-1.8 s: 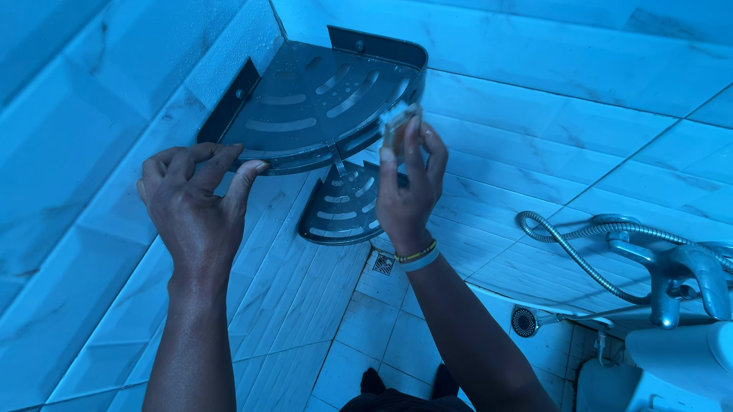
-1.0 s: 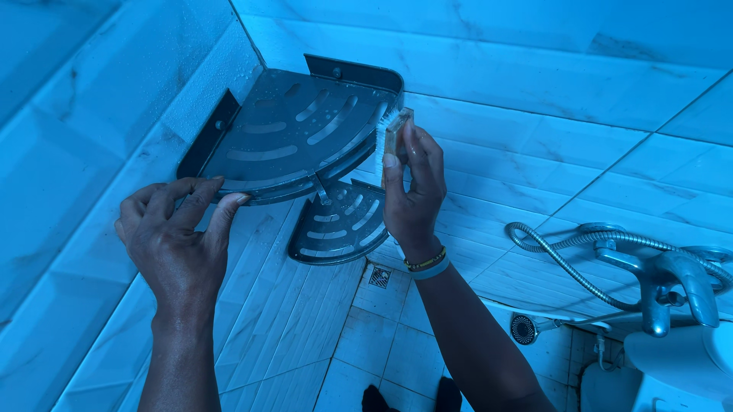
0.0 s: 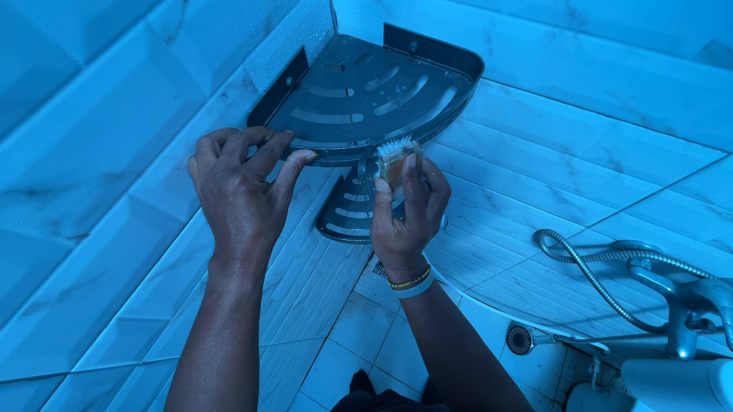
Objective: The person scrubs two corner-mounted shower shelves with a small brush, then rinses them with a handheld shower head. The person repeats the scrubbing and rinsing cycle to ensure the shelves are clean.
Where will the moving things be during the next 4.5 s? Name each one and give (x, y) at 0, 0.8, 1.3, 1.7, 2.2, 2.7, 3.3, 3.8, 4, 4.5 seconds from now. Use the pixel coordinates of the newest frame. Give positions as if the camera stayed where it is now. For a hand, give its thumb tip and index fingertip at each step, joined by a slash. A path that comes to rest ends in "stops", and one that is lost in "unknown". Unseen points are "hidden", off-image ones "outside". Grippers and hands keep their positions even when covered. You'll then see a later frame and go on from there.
small wooden scrub brush: (397, 161) (385, 160) (427, 149) (366, 160) (448, 128) (467, 103) (460, 108) (429, 122) (356, 157) (359, 154)
left hand: (313, 163)/(290, 141) (319, 154)/(294, 135) (333, 150)/(307, 130) (335, 148)/(309, 129) (318, 152)/(291, 137) (303, 158)/(279, 145) (306, 162)/(284, 142) (305, 153)/(281, 135) (313, 154)/(288, 135) (257, 158)/(261, 120)
right hand: (388, 176)/(411, 154) (369, 177)/(392, 157) (400, 170)/(429, 152) (363, 180)/(378, 159) (432, 152)/(456, 127) (463, 117)/(483, 90) (460, 116)/(488, 87) (404, 149)/(440, 125) (347, 168)/(365, 145) (337, 164)/(363, 155)

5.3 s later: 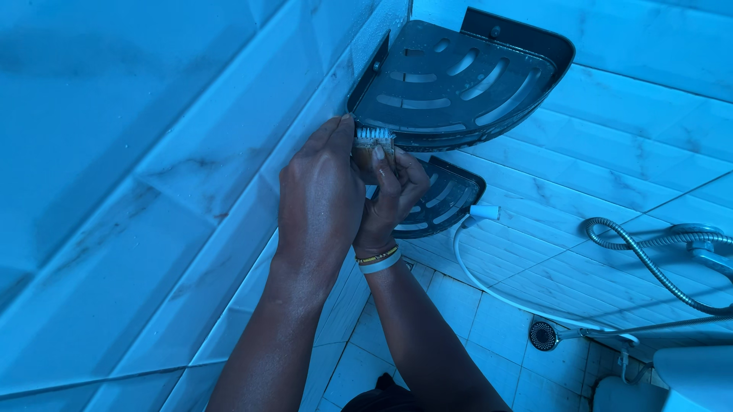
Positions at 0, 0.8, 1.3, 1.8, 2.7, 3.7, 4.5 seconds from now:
small wooden scrub brush: (372, 150) (441, 159) (453, 139) (529, 101) (533, 94) (374, 135) (437, 225)
left hand: (345, 158)/(345, 116) (363, 159)/(376, 114) (349, 137)/(362, 113) (360, 142)/(359, 125) (371, 149)/(360, 138) (348, 111)/(372, 57) (366, 230)/(352, 223)
right hand: (365, 167)/(393, 159) (421, 165)/(454, 162) (438, 157)/(469, 143) (523, 110)/(548, 87) (519, 112)/(539, 83) (359, 158)/(380, 134) (443, 211)/(439, 202)

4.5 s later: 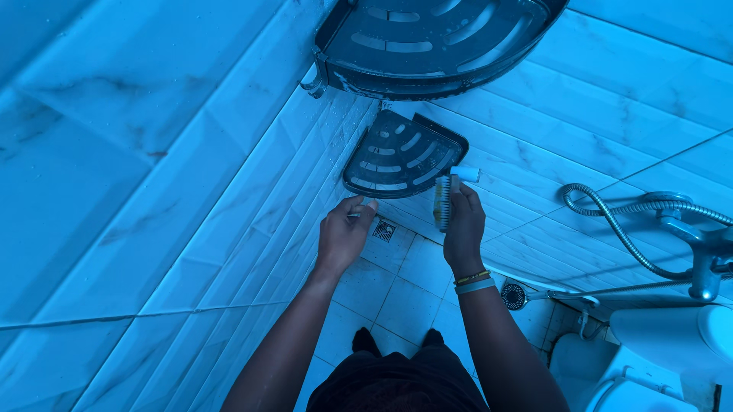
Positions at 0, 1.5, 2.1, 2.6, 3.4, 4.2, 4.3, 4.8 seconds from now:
small wooden scrub brush: (447, 201) (365, 148) (394, 120) (378, 137) (384, 176) (387, 178) (407, 174) (389, 176)
left hand: (376, 204)/(360, 195) (352, 184)/(343, 184) stops
right hand: (456, 188)/(451, 178) (369, 166)/(354, 153) (396, 137)/(384, 122) (386, 152)/(378, 136) (402, 183)/(383, 180) (404, 183)/(386, 187) (414, 182)/(397, 186) (402, 181)/(384, 185)

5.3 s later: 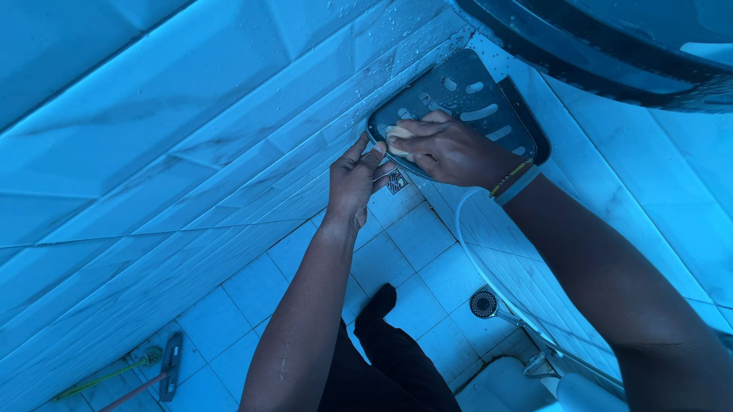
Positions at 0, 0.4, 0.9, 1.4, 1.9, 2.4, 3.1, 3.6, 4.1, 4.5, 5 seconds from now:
small wooden scrub brush: (401, 140) (416, 138) (470, 74) (439, 89) (432, 89) (397, 123) (478, 120) (468, 119) hidden hidden hidden
left hand: (380, 145)/(367, 136) (382, 143)/(370, 135) (381, 142)/(369, 133) (378, 141)/(369, 133) (380, 140)/(371, 131) (373, 132)/(378, 136) (372, 134)/(380, 146) (374, 134)/(382, 146) (371, 131)/(379, 143) (375, 134)/(380, 146) (372, 137)/(379, 151)
right hand: (414, 156)/(395, 143) (422, 155)/(401, 138) (446, 96)/(451, 71) (436, 103)/(442, 80) (442, 94)/(445, 74) (400, 151)/(395, 129) (464, 144)/(460, 122) (463, 138)/(478, 111) (474, 121)/(484, 106) (471, 126)/(477, 127) (469, 136)/(475, 133)

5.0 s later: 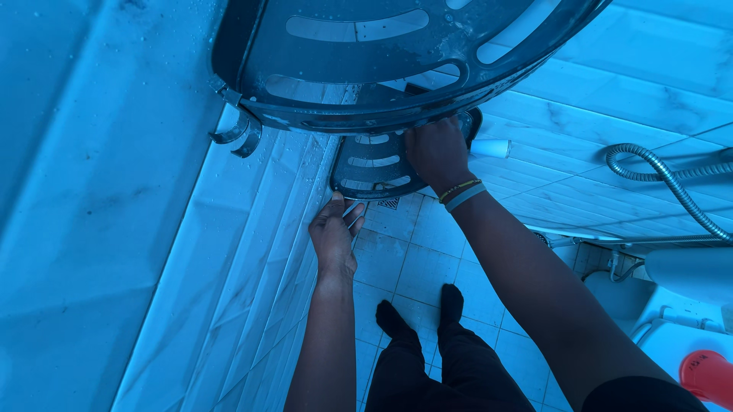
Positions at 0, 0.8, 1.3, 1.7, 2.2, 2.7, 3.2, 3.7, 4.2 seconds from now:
small wooden scrub brush: hidden (412, 126) (373, 151) (358, 150) (358, 142) (372, 143) (426, 114) (413, 126) (474, 122)
left hand: (337, 193)/(351, 197) (344, 194)/(352, 195) (344, 191)/(351, 193) (346, 194)/(354, 194) (348, 196)/(354, 192) (347, 197)/(353, 195) (344, 199)/(348, 197) (338, 200)/(345, 199) (356, 204)/(333, 192)
right hand: (405, 132)/(408, 125) (408, 148)/(413, 124) (375, 167)/(381, 139) (354, 161)/(359, 131) (355, 156)/(368, 132) (372, 160)/(380, 134) (441, 136)/(423, 115) (410, 156)/(400, 134) (463, 137)/(484, 109)

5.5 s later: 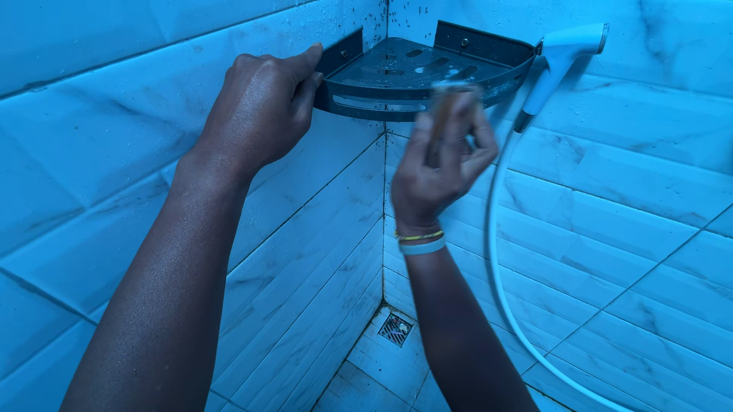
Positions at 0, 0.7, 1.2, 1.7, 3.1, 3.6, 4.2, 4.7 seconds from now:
small wooden scrub brush: (450, 118) (347, 104) (364, 106) (487, 112) (441, 113) (415, 120) (475, 108) (477, 104)
left hand: (309, 79)/(320, 51) (300, 60)/(298, 20) (302, 67)/(302, 50) (345, 95)/(328, 76) (336, 94)/(321, 75) (339, 97)/(320, 75) (343, 96)/(323, 72) (338, 92)/(321, 71)
right hand: (411, 122)/(448, 97) (343, 106)/(367, 83) (337, 114)/(361, 93) (482, 114)/(509, 91) (427, 117)/(455, 91) (418, 121)/(442, 96) (472, 108)/(500, 79) (478, 102)/(511, 74)

